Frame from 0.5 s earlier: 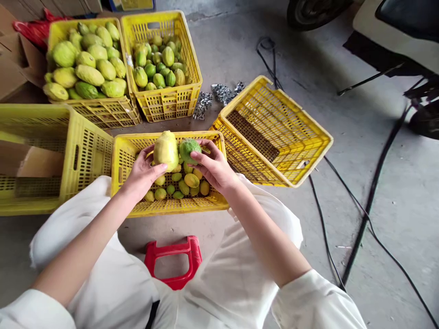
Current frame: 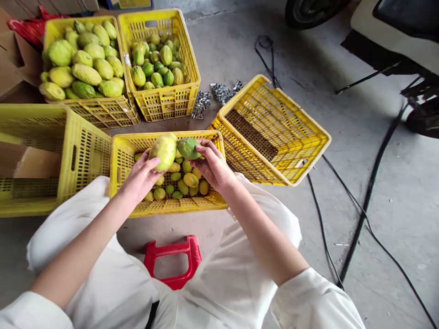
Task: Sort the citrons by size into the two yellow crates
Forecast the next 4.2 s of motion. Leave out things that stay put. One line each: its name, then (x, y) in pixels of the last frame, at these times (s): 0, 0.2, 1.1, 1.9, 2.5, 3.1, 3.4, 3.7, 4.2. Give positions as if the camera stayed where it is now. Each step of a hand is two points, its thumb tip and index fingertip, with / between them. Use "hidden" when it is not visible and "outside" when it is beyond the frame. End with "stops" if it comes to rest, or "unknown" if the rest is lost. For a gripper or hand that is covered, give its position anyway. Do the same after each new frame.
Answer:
right hand: (192, 147)/(196, 144) (196, 143)/(196, 140) (191, 146)/(188, 144) (191, 144)/(192, 146) (189, 150)/(192, 146) (188, 149)/(187, 145) (184, 155)/(186, 145) (188, 155)/(191, 142) (185, 157)/(190, 144)

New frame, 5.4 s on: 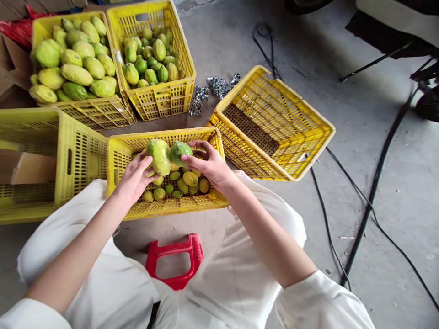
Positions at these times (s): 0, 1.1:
right hand: (177, 160)/(188, 148) (178, 153)/(178, 149)

